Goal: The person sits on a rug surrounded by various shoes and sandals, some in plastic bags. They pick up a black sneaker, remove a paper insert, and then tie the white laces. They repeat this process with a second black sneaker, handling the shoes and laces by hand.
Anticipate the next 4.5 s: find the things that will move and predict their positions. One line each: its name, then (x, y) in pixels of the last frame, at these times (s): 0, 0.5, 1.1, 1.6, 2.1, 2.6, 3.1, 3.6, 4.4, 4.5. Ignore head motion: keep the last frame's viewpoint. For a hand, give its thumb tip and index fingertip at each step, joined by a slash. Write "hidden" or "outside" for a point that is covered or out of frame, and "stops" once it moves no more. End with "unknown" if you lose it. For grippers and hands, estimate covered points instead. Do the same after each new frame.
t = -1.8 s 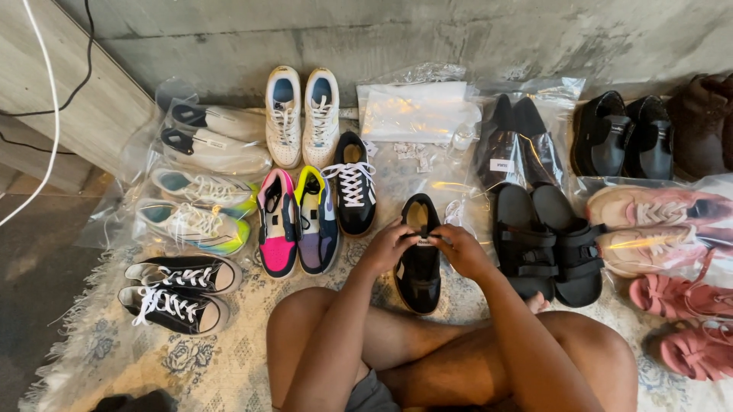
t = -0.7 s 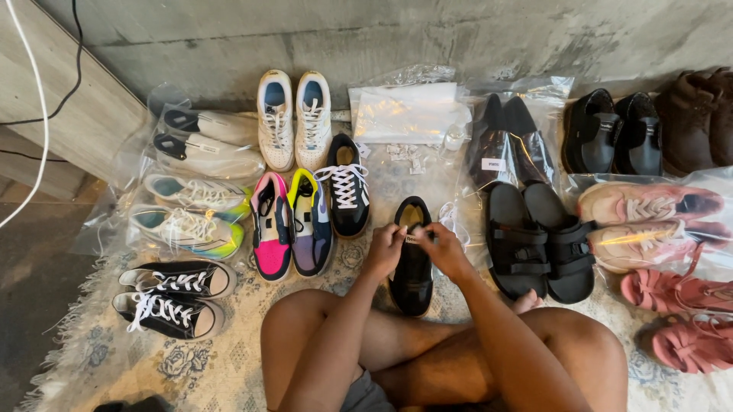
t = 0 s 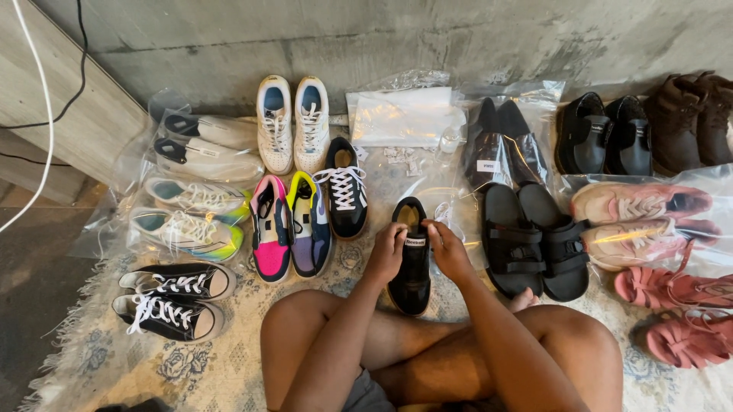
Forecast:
unlaced black Reebok sneaker: (410, 257) (412, 255) (418, 248) (418, 236) (417, 231) (419, 229) (418, 228) (417, 234) stops
left hand: (401, 229)/(406, 226) (413, 249)/(389, 232) (421, 242)/(398, 222) (418, 242)/(398, 225) (418, 241)/(395, 219) (415, 243)/(398, 221) (418, 242)/(399, 218) (419, 243)/(401, 220) (409, 239)/(398, 221) (419, 241)/(399, 221)
right hand: (431, 226)/(422, 223) (411, 256)/(432, 224) (422, 239)/(443, 216) (420, 249)/(436, 222) (425, 251)/(436, 225) (442, 241)/(438, 221) (431, 245)/(436, 222) (426, 247)/(430, 223) stops

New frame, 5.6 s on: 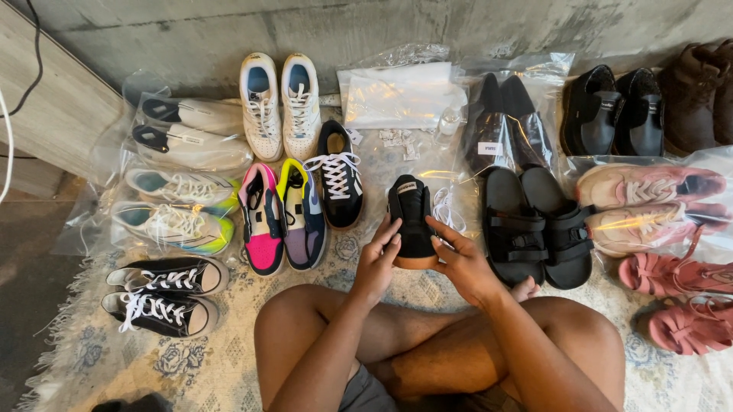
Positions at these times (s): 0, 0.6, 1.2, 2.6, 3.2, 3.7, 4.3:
unlaced black Reebok sneaker: (412, 222) (412, 227) (413, 223) (410, 225) (412, 247) stops
left hand: (400, 237)/(400, 216) (413, 242)/(394, 215) (416, 240)/(397, 214) (407, 232)/(392, 218) (410, 243)/(401, 217) (414, 222)/(405, 222) (431, 243)/(421, 225)
right hand: (431, 239)/(426, 218) (416, 243)/(426, 221) (412, 244)/(428, 214) (412, 245)/(423, 216) (415, 248)/(422, 219) (410, 259)/(423, 224) (404, 266)/(435, 225)

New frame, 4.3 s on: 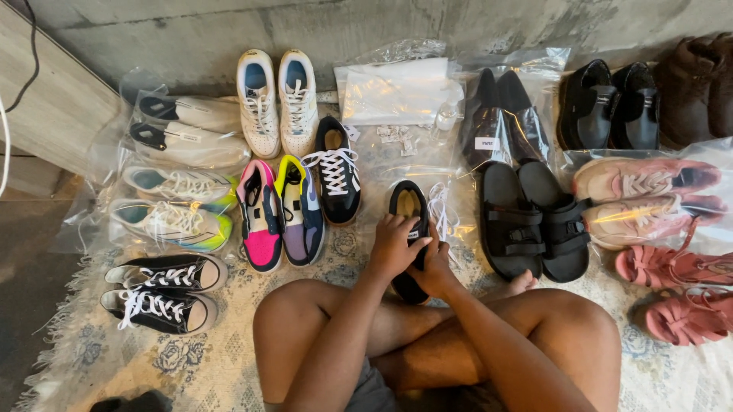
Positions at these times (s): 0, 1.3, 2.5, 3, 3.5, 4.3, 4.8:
left hand: (429, 239)/(419, 221) (426, 226)/(421, 207) (421, 246)/(416, 241) (438, 242)/(448, 222) (403, 239)/(402, 215) (386, 231)/(374, 225) (389, 231)/(378, 225)
right hand: (403, 263)/(434, 222) (401, 277)/(425, 225) (421, 233)/(443, 209) (438, 229)/(447, 208) (453, 225)/(454, 214) (449, 233)/(461, 219) (449, 238)/(460, 223)

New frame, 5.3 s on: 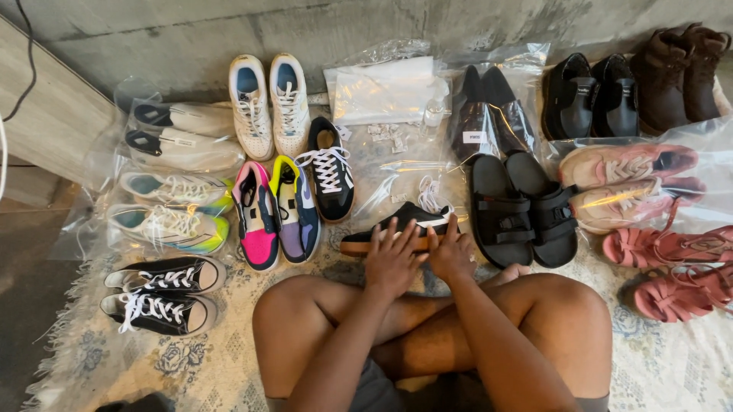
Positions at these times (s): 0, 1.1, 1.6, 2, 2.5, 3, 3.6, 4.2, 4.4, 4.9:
left hand: (428, 255)/(419, 229) (409, 251)/(392, 226) (407, 264)/(392, 227) (399, 236)/(381, 219) (392, 234)/(370, 216) (371, 227)/(365, 220) (387, 239)/(380, 224) (398, 246)/(388, 223) (400, 248)/(389, 221) (389, 236)/(376, 220)
right hand: (431, 227)/(455, 217) (439, 226)/(454, 214) (431, 222)/(439, 207) (429, 226)/(454, 214) (457, 222)/(452, 216) (446, 223)/(454, 216) (437, 224)/(445, 207) (422, 228)/(429, 208) (434, 228)/(439, 208) (424, 232)/(441, 209)

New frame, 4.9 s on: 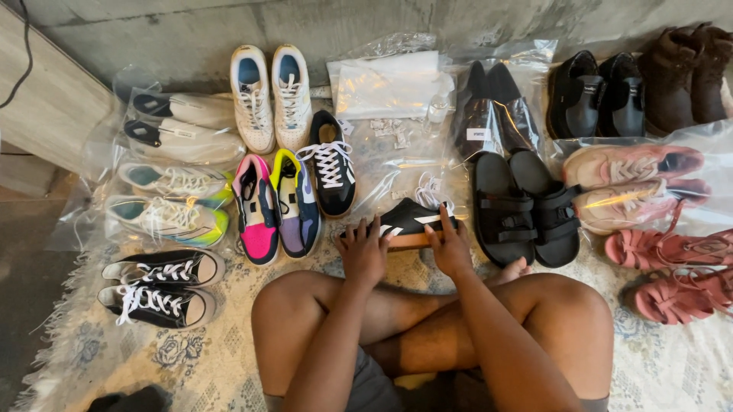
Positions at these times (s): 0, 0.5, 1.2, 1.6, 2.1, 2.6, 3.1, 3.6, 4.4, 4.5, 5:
unlaced black Reebok sneaker: (402, 228) (401, 228) (400, 228) (400, 229) (396, 231) (395, 228) (396, 225) (393, 225) (391, 228) (389, 227) (373, 225)
left hand: (390, 233)/(376, 216) (378, 232)/(356, 215) (392, 235)/(371, 217) (384, 232)/(371, 217) (430, 229)/(423, 203) (428, 240)/(421, 204) (412, 215)/(389, 211) (375, 206)/(382, 203) (384, 216)/(383, 199) (402, 217)/(392, 202) (452, 223)/(427, 229)
right hand: (425, 229)/(442, 206) (432, 227)/(443, 207) (422, 234)/(443, 206) (435, 229)/(443, 208) (438, 221)/(445, 205) (427, 215)/(441, 205) (430, 217)/(442, 214) (450, 207)/(447, 218) stops

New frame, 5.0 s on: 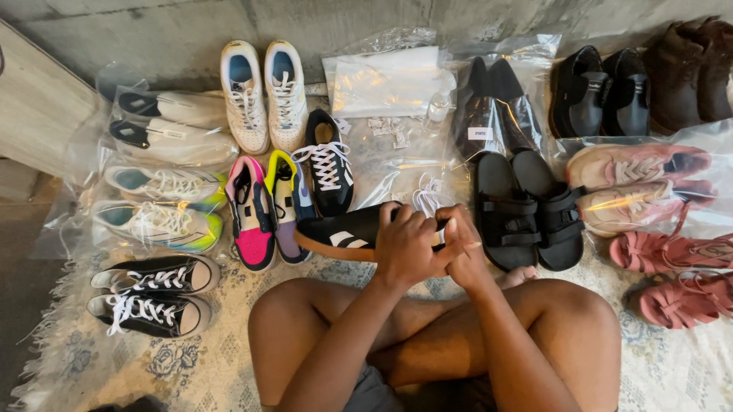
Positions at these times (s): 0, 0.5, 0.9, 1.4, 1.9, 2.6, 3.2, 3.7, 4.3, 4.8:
unlaced black Reebok sneaker: (374, 233) (422, 238) (423, 241) (417, 238) (425, 223) (426, 208) (422, 208) (419, 209) (423, 205) (436, 209)
left hand: (458, 232)/(431, 238) (428, 214)/(417, 232) (413, 213)/(406, 238) (402, 205)/(401, 229) (435, 217)/(427, 191) (430, 218)/(425, 178) (427, 216)/(405, 180) (418, 213)/(404, 185) (446, 230)/(463, 214) (434, 226)/(447, 192)
right hand: (454, 218)/(435, 221) (439, 219)/(428, 228) (449, 211)/(430, 227) (445, 214)/(423, 216) (442, 209)/(434, 195) (443, 215)/(447, 175) (453, 207)/(436, 181) (448, 214)/(431, 187) (454, 210)/(438, 179) (449, 210)/(438, 190)

